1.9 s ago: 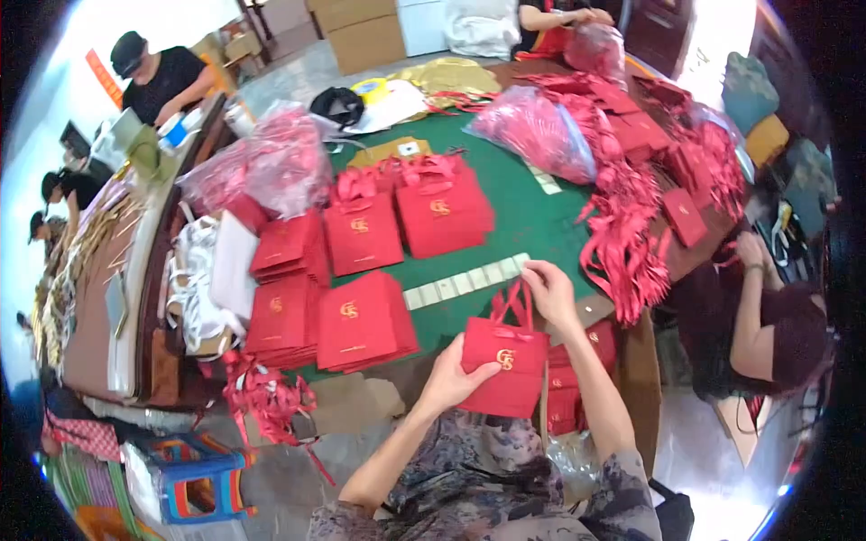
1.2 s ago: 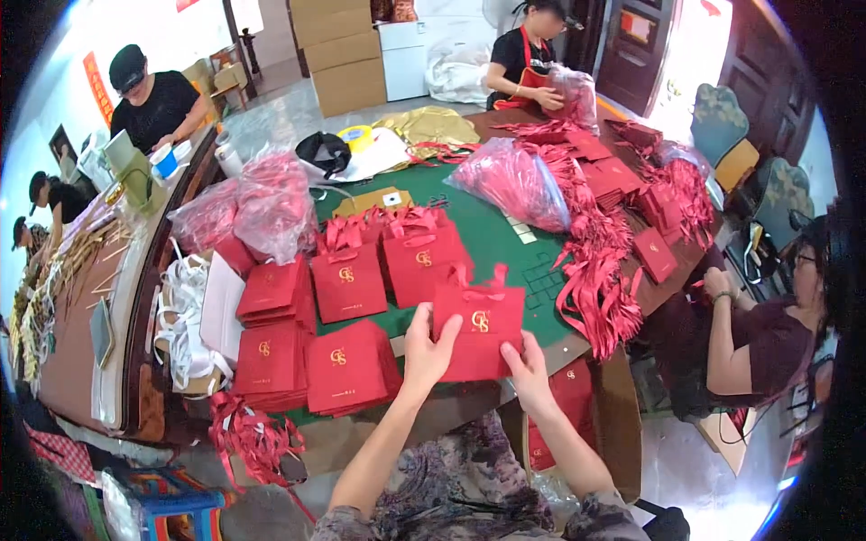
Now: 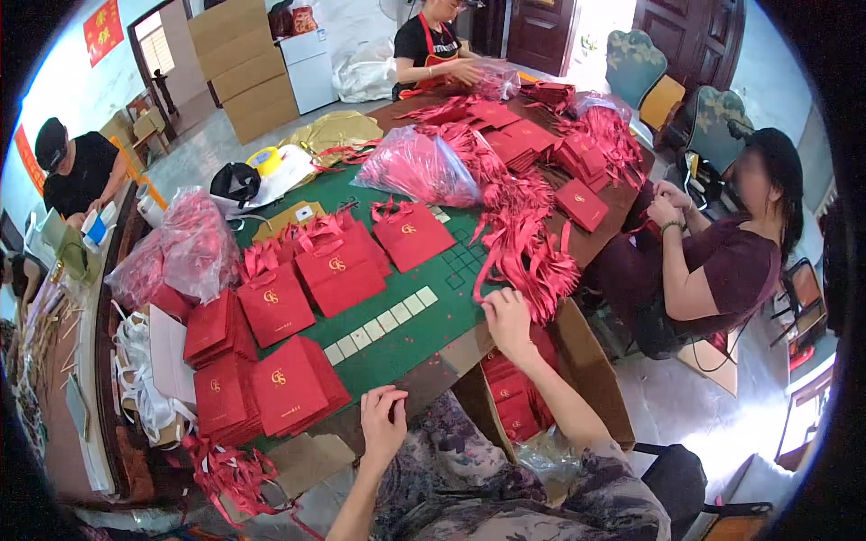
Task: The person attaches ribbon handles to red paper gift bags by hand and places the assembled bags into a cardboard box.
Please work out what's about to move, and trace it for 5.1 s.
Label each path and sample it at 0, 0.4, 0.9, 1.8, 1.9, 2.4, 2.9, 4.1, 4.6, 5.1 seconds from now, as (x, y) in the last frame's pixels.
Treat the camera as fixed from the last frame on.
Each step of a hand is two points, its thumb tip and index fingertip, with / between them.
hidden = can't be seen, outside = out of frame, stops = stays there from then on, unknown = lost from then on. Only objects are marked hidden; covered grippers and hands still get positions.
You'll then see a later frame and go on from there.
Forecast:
red gift bag with gold logo: (288, 387) (288, 387) (288, 387) (309, 384) (322, 390) (424, 421) stops
red satin ribbon: (483, 281) (391, 377) (432, 418) (429, 409) (431, 405) (424, 382) (418, 387) (433, 388) stops
left hand: (400, 401)/(401, 395) (378, 362)/(401, 359) (412, 388)/(424, 393) (318, 361)/(290, 340) (337, 365)/(312, 347) (425, 395)/(411, 370) (414, 404)/(403, 383) (417, 394)/(417, 385) (417, 393)/(416, 386) (406, 407)/(397, 385)
right hand: (489, 304)/(490, 300) (409, 420)/(407, 415) (412, 373)/(406, 371) (421, 373)/(414, 369) (425, 374)/(417, 371) (436, 383)/(432, 379) (428, 391)/(429, 384) (429, 377)/(433, 372) (417, 361)/(423, 360) (479, 369)/(477, 380)

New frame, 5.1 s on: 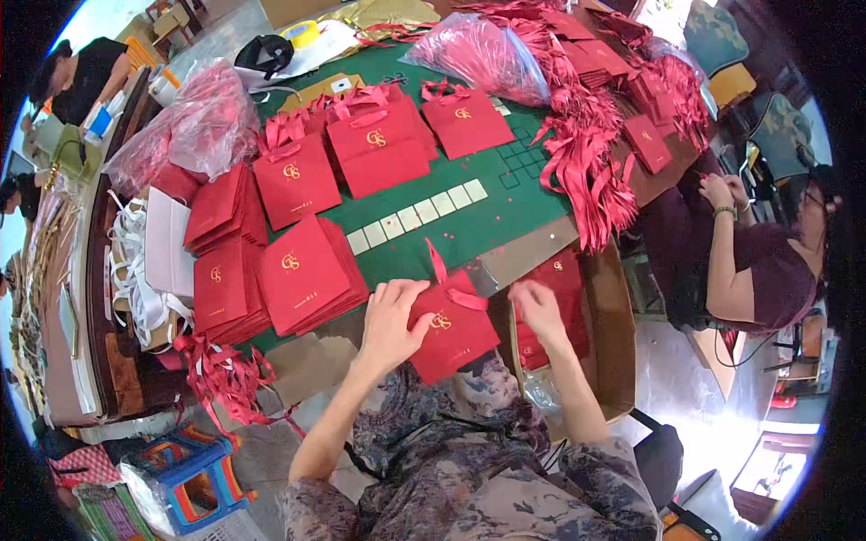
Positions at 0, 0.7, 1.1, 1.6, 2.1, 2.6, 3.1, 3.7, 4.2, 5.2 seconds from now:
red satin ribbon: (463, 296) (475, 315) (448, 299) (449, 299) (443, 288) (444, 289) (441, 286) (444, 285) (444, 286) (451, 311)
left hand: (430, 315)/(425, 287) (410, 325)/(401, 306) (419, 321)/(419, 309) (425, 325)/(428, 316) (408, 326)/(398, 304) (404, 322)/(399, 313) (400, 312)/(399, 312) (402, 313)/(401, 310) (402, 318)/(403, 314) (420, 330)/(430, 318)
right hand: (514, 285)/(509, 297) (533, 295)/(527, 291) (442, 334)/(446, 326) (431, 334)/(432, 325) (432, 316)/(434, 310) (429, 322)/(431, 316) (423, 322)/(431, 318) (422, 323)/(426, 317) (419, 321)/(428, 318) (434, 306)/(433, 305)

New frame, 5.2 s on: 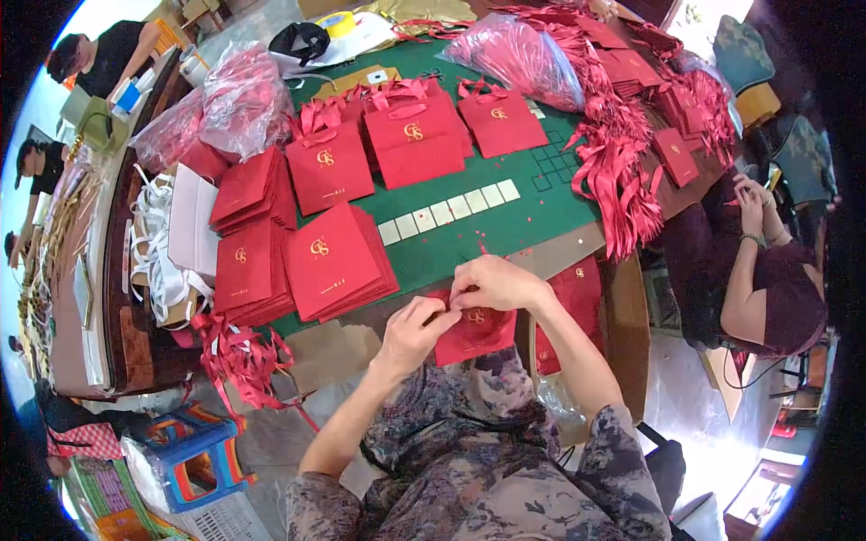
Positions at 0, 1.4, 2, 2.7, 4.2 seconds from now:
red gift bag with gold logo: (474, 325) (483, 336) (488, 321) (493, 335) (466, 308)
red satin ribbon: (476, 308) (487, 316) (497, 277) (494, 265) (445, 239)
left hand: (444, 325)/(456, 313) (474, 286)/(470, 282) (465, 327)/(454, 289) (474, 340)/(465, 308) (468, 294)/(469, 274)
right hand: (460, 302)/(459, 301) (488, 286)/(483, 276) (517, 246)/(510, 249) (523, 263)/(535, 241) (550, 222)/(555, 221)

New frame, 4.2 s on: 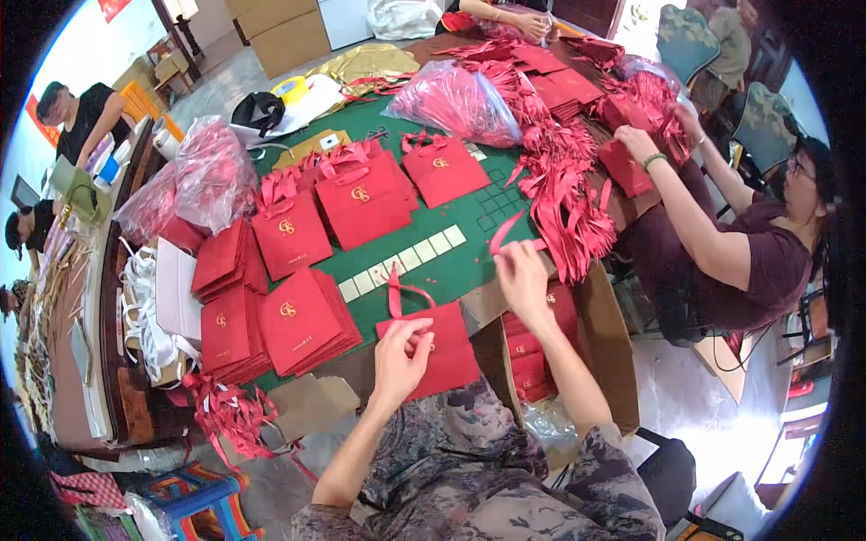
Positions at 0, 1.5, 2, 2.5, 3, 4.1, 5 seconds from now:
red satin ribbon: (505, 233) (455, 356) (454, 362) (453, 356) (457, 359) (452, 339) (452, 351)
left hand: (428, 338)/(427, 319) (443, 336)/(431, 311) (432, 330)/(430, 322) (426, 328)/(428, 322) (433, 333)/(433, 321) (430, 328)/(427, 317) (410, 348)/(398, 327)
right hand: (500, 258)/(505, 256) (459, 330)/(459, 322) (450, 335)/(455, 329) (445, 334)/(449, 328) (453, 317)/(455, 312) (462, 277)/(470, 280) (479, 402)/(480, 388)

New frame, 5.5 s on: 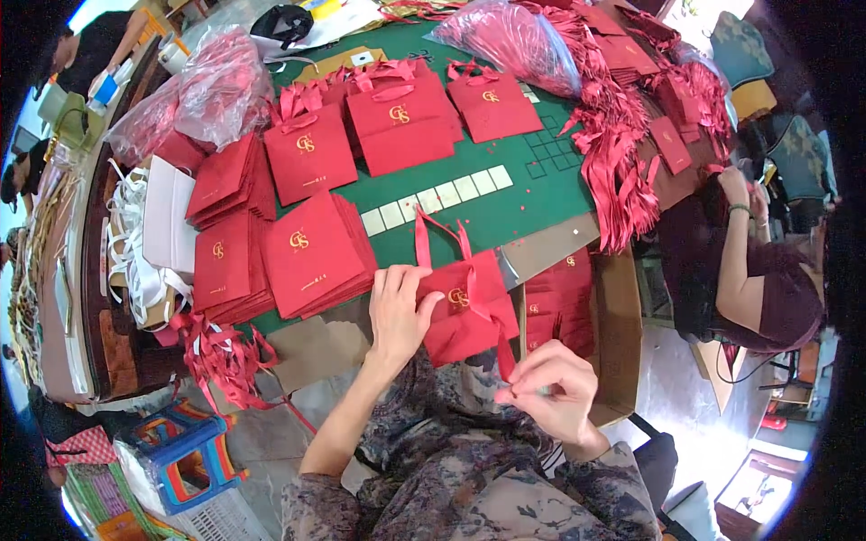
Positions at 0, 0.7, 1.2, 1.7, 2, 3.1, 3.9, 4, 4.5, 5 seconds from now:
red gift bag with gold logo: (464, 310) (471, 317) (472, 317) (473, 319) (473, 316) (477, 306) (470, 308) (474, 312) (478, 321) (474, 320)
red satin ribbon: (428, 222) (432, 226) (431, 228) (432, 230) (432, 227) (431, 223) (446, 239) (447, 238) (440, 232) (453, 230)
red satin ribbon: (501, 331) (445, 317) (450, 324) (451, 324) (452, 319) (454, 305) (484, 312) (490, 313) (470, 310) (470, 312)
left hand: (437, 295)/(426, 272) (424, 299)/(416, 284) (424, 289)/(423, 288) (427, 291)/(428, 292) (429, 289)/(431, 289) (433, 292)/(430, 280) (448, 299)/(450, 290) (449, 302)/(454, 294) (450, 289)/(438, 279) (448, 268)/(439, 270)
right hand: (499, 390)/(512, 385) (450, 297)/(448, 288) (460, 304)/(456, 295) (458, 304)/(458, 296) (456, 300)/(457, 293) (450, 296)/(453, 289) (466, 277)/(467, 271) (464, 284)/(465, 280) (448, 251)/(450, 256) (493, 236)/(495, 236)

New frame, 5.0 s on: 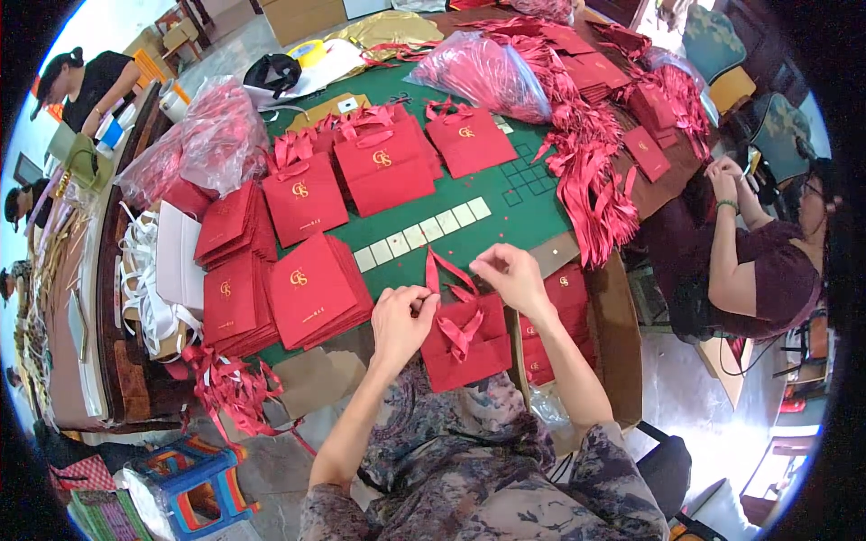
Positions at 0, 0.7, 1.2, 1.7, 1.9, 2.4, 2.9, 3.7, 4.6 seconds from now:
red gift bag with gold logo: (465, 344) (461, 340) (463, 319) (457, 332) (454, 325) (468, 186) (470, 142) stops
red satin ribbon: (438, 261) (441, 263) (455, 255) (455, 249) (443, 246) (463, 139) (465, 102) (455, 107) (455, 107)
red satin ribbon: (460, 335) (457, 335) (466, 305) (444, 260) (457, 254) (480, 139) (478, 97) (468, 104) (468, 104)
red satin ribbon: hidden hidden hidden hidden hidden hidden hidden (576, 207) (519, 224)
left hand: (437, 297)/(428, 299) (441, 295)/(436, 293) (458, 327)/(438, 290) (452, 346)/(443, 312) (448, 334)/(438, 307) (435, 262)/(411, 236) (432, 309)/(433, 300) (371, 328)/(372, 322) (320, 267)/(290, 244)
right hand: (476, 263)/(479, 263) (454, 286)/(450, 279) (477, 245)/(470, 252) (471, 218)/(472, 223) (478, 223)/(481, 220) (509, 179)/(504, 166) (498, 147)/(505, 131) (568, 225)/(574, 213) (527, 249)/(531, 240)

